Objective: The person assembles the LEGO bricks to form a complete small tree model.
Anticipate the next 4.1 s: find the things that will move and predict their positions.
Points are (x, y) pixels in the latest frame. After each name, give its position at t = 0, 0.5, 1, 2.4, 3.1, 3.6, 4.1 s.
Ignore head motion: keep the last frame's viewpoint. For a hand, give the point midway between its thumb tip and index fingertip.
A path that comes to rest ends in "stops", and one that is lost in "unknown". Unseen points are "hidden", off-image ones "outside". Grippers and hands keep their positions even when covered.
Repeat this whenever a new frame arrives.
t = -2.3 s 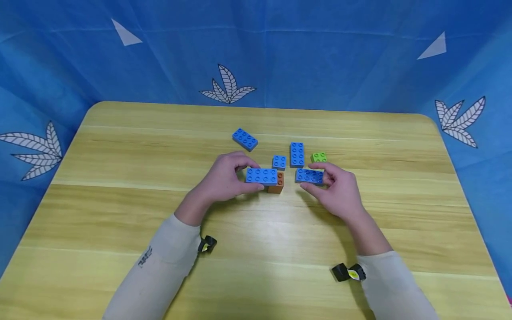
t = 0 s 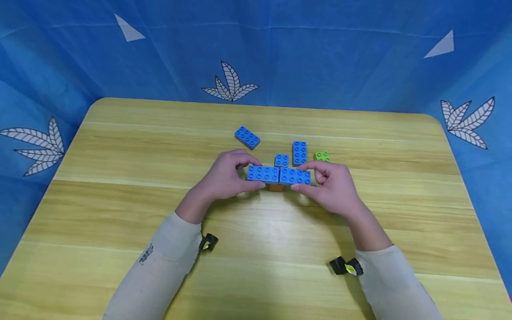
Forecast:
left hand: (265, 176) (265, 176) (265, 177) (265, 177) (266, 177) (260, 168) (246, 141)

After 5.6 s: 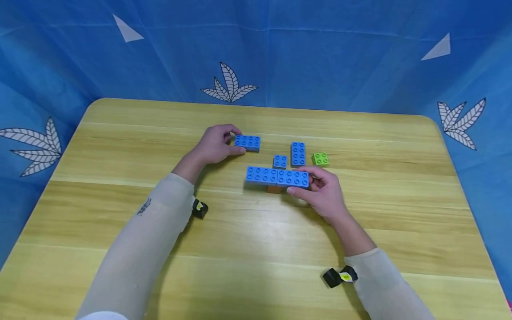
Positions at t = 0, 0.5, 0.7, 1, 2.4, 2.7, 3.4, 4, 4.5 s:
long blue LEGO brick: (247, 143) (256, 144) (259, 144) (263, 150) (270, 172) stops
left hand: (246, 143) (253, 146) (255, 147) (259, 154) (265, 174) stops
right hand: (294, 181) (294, 181) (294, 180) (294, 180) (294, 179) (291, 175) (284, 176) stops

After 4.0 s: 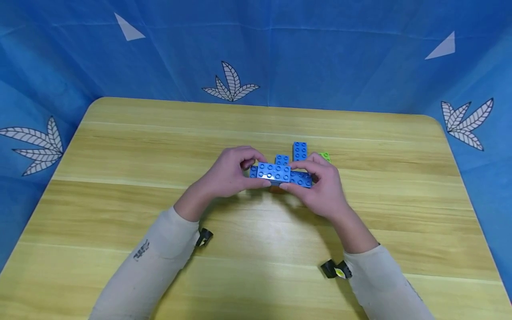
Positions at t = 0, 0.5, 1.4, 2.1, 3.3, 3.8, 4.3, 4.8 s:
small square blue LEGO brick: (282, 160) (282, 160) (282, 160) (282, 160) (282, 161) (289, 157) (301, 158) (298, 173)
right hand: (286, 177) (286, 177) (286, 177) (297, 164) (286, 161) (292, 159) (305, 160) (303, 175)

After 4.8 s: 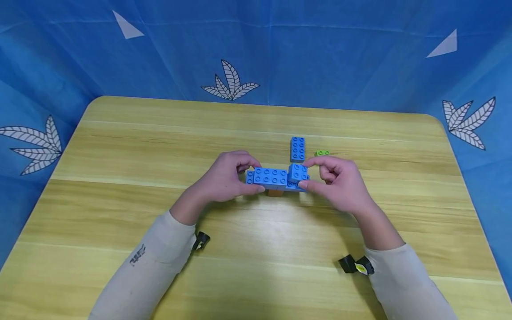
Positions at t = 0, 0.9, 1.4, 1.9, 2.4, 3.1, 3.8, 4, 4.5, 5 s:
left hand: (264, 181) (265, 181) (264, 181) (265, 181) (266, 181) (268, 144) (295, 136) (300, 141) (302, 149) (289, 146)
right hand: (304, 175) (298, 178) (296, 181) stops

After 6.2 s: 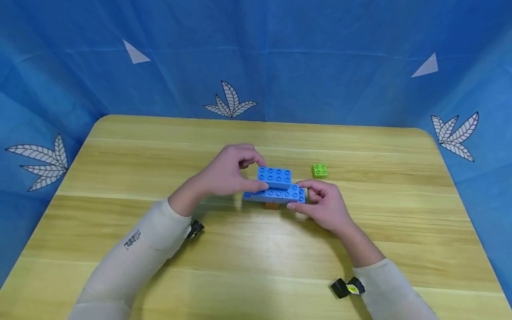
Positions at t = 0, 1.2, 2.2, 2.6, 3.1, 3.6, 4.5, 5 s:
long blue LEGO brick: (274, 177) (276, 185) (276, 187) (276, 186) (275, 185) (275, 185) (276, 186) (270, 185)
small lime green LEGO brick: (320, 170) (320, 170) (320, 170) (320, 170) (320, 170) (320, 170) (304, 170) (284, 176)
left hand: (267, 178) (270, 186) stops
right hand: (293, 197) (290, 189) (288, 192) (288, 191) (314, 170) (319, 170) (305, 171) (284, 180)

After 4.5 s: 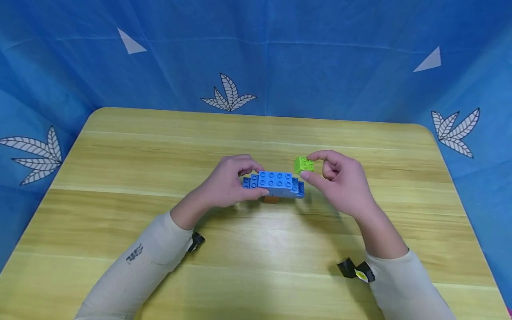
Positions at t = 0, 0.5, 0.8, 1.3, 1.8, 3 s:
long blue LEGO brick: (275, 181) (270, 181) (265, 180) stops
small lime green LEGO brick: (304, 165) (284, 172) (279, 176) stops
left hand: (268, 184) (267, 184) (268, 185) (268, 185) (267, 185) (248, 187)
right hand: (305, 167) (284, 175) (278, 179) (274, 178) (273, 179) (303, 191)

